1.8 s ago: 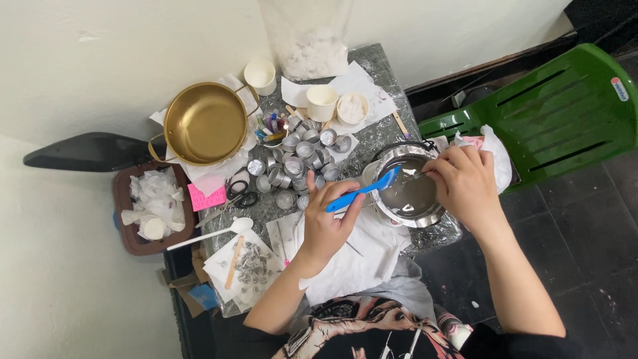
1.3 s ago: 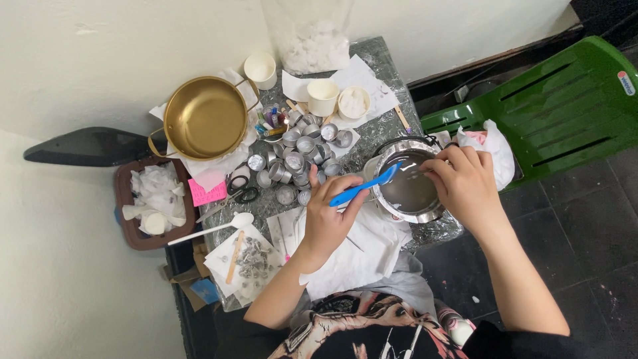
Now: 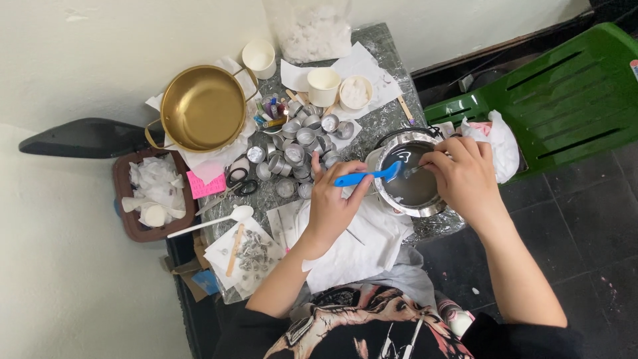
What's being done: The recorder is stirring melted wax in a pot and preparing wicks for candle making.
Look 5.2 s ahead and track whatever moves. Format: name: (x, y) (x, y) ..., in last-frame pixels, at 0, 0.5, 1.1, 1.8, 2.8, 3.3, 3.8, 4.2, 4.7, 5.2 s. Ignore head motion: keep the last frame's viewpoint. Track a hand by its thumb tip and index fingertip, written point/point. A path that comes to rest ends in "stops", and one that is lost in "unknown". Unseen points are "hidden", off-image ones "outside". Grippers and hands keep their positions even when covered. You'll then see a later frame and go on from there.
blue silicone spatula: (371, 176) (369, 174) (370, 182) (374, 199) (378, 196) (380, 194) (381, 194) (367, 192) (362, 175) (358, 159)
metal tweezers: (420, 168) (421, 164) (443, 162) (461, 172) (469, 154) (462, 153) (452, 150) (453, 149) (447, 153) (445, 154)
small metal wick tab: (407, 174) (403, 172) (421, 168) (433, 163) (444, 149) (436, 150) (428, 151) (425, 147) (422, 152) (420, 151)
left hand: (371, 178)/(363, 170) (365, 179)/(358, 172) (365, 191)/(358, 184) (366, 214)/(360, 210) (374, 216)/(372, 212) (374, 218)/(373, 214) (376, 219)/(374, 215) (360, 212)/(354, 208) (343, 187)/(342, 178) (333, 163)/(341, 154)
right hand: (429, 167)/(425, 161) (434, 162)/(431, 156) (455, 163)/(451, 158) (476, 176)/(465, 176) (485, 170)/(480, 167) (478, 163)/(472, 163) (470, 161)/(464, 161) (475, 162)/(465, 162) (467, 165)/(459, 165) (463, 168)/(456, 166)

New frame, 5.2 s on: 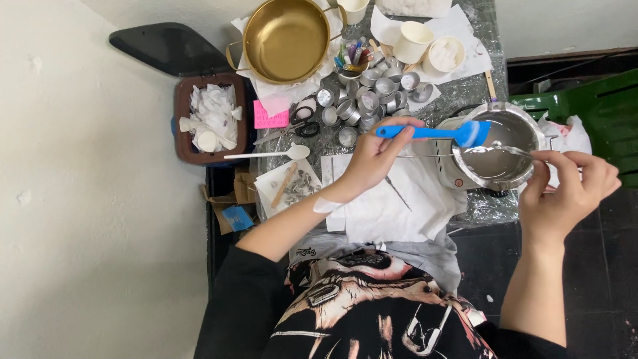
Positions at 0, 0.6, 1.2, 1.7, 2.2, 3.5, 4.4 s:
blue silicone spatula: (436, 134) (443, 104) (445, 115) (456, 120) (456, 134) (454, 140) (461, 140)
metal tweezers: (524, 154) (330, 183) (344, 191) (346, 192) (443, 219) (533, 185) (540, 181)
left hand: (408, 131)/(417, 125) (423, 88)/(437, 86) (430, 100)/(441, 101) (447, 106)/(455, 108) (458, 132)/(457, 126) (442, 124)/(446, 127) (453, 132)/(455, 128)
right hand: (540, 173)/(534, 169) (335, 187)/(329, 180) (346, 195)/(341, 192) (349, 198)/(344, 192) (445, 222)/(449, 217) (538, 193)/(543, 187) (543, 187)/(548, 181)

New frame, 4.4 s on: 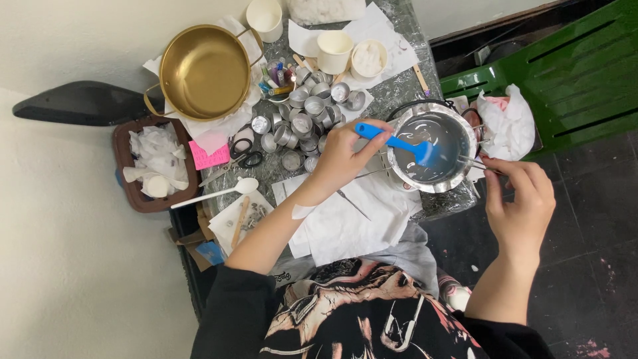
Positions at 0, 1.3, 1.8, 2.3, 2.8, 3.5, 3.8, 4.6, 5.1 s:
blue silicone spatula: (397, 143) (401, 136) (403, 136) (401, 136) (399, 136) (387, 137) (381, 140) (370, 120) (357, 116)
metal tweezers: (481, 166) (487, 168) (493, 160) (476, 140) (462, 139) (460, 136) (467, 129) (479, 114) (484, 114)
small metal wick tab: hidden hidden hidden hidden hidden (444, 143) (451, 137) (450, 129) (454, 127)
left hand: (387, 137)/(388, 131) (387, 123)/(393, 123) (378, 124)/(389, 122) (376, 124)/(386, 122) (376, 123)/(386, 122) (365, 129)/(372, 124) (361, 140)/(366, 135) (353, 119)/(360, 110) (326, 107)/(339, 102)
right hand: (486, 170)/(489, 165) (493, 176)/(497, 169) (497, 168)/(499, 162) (488, 141)/(484, 138) (474, 139)/(472, 134) (479, 139)/(465, 127) (482, 127)/(477, 124) (490, 109)/(495, 111) (504, 114)/(503, 116)

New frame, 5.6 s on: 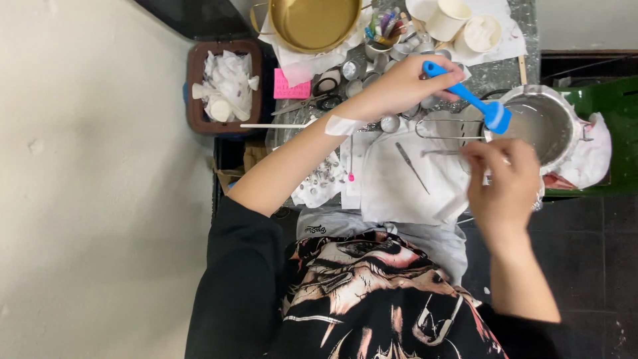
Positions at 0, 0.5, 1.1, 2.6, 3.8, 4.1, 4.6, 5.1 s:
blue silicone spatula: (467, 96) (470, 95) (470, 100) (470, 102) (482, 133) (481, 140) (484, 139) (490, 126)
metal tweezers: (454, 153) (368, 156) (365, 163) (357, 164) (569, 212) (573, 202) (567, 193) (572, 191)
left hand: (456, 77)/(462, 76) (459, 75)/(470, 72) (465, 87)/(466, 86) (465, 92)/(467, 91) (473, 113)/(476, 108) (467, 110)/(469, 113) (456, 101)/(462, 105) (479, 104)/(479, 104)
right hand: (471, 154)/(469, 153) (370, 159)/(366, 155) (366, 166)/(363, 160) (358, 169)/(357, 162) (574, 218)/(581, 210) (582, 208)/(590, 203) (573, 198)/(579, 192) (572, 195)/(580, 189)

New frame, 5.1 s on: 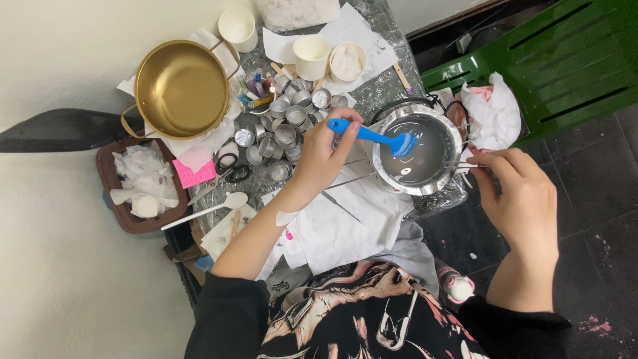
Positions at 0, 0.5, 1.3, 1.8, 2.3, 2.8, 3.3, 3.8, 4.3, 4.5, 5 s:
blue silicone spatula: (373, 137) (381, 143) (378, 141) (379, 141) (378, 141) (361, 153) (371, 179) (368, 185) (349, 140) (349, 140) (360, 127)
metal tweezers: (471, 166) (468, 166) (451, 159) (449, 162) (451, 160) (443, 155) (451, 158) (455, 160) (438, 164) (439, 162) (291, 231)
small metal wick tab: hidden hidden (432, 163) (431, 166) (432, 165) (425, 158) (429, 158) (431, 159) (417, 164) (416, 163) hidden
left hand: (353, 122)/(356, 120) (356, 125)/(361, 127) (346, 120)/(353, 123) (347, 120)/(354, 123) (344, 120)/(352, 122) (339, 163)/(342, 154) (350, 207)/(346, 198) (351, 218)/(349, 209) (303, 136)/(316, 132) (313, 132)/(324, 128) (333, 113)/(347, 109)
right hand: (473, 169)/(475, 162) (470, 168)/(470, 158) (460, 161)/(457, 155) (459, 166)/(456, 157) (461, 159)/(459, 154) (454, 155)/(453, 151) (460, 159)/(458, 161) (463, 164)/(462, 165) (446, 165)/(446, 169) (447, 167)/(445, 169) (300, 227)/(296, 228)

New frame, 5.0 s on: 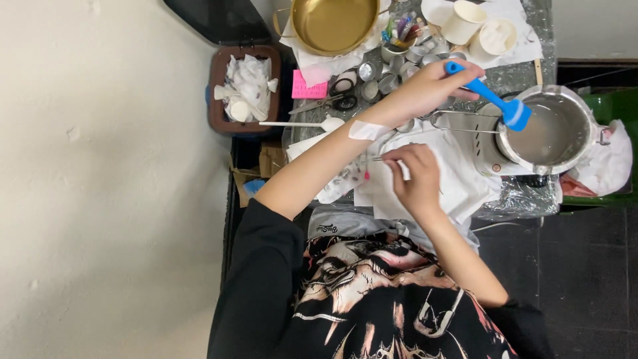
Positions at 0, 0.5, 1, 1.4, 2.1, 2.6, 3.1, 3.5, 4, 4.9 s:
blue silicone spatula: (487, 95) (487, 97) (485, 102) (488, 105) (507, 104) (497, 128) (515, 118) (512, 119) (505, 123) (526, 128)
metal tweezers: (381, 159) (356, 160) (362, 160) (380, 165) (562, 172) (573, 151) (588, 157) (582, 179) (569, 188) (443, 174)
left hand: (472, 69)/(482, 75) (472, 72)/(482, 76) (464, 78)/(478, 79) (462, 88)/(471, 92) (498, 101)/(497, 95) (487, 113)/(484, 113) (499, 109)/(501, 111) (506, 116)/(501, 112) (492, 119)/(494, 115) (520, 127)/(520, 117)
right hand: (389, 159)/(388, 157) (359, 163)/(360, 158) (364, 165)/(363, 158) (382, 169)/(379, 163) (571, 179)/(574, 173) (577, 158)/(581, 149) (591, 163)/(599, 157) (578, 178)/(585, 179) (581, 198)/(586, 195) (441, 186)/(445, 182)

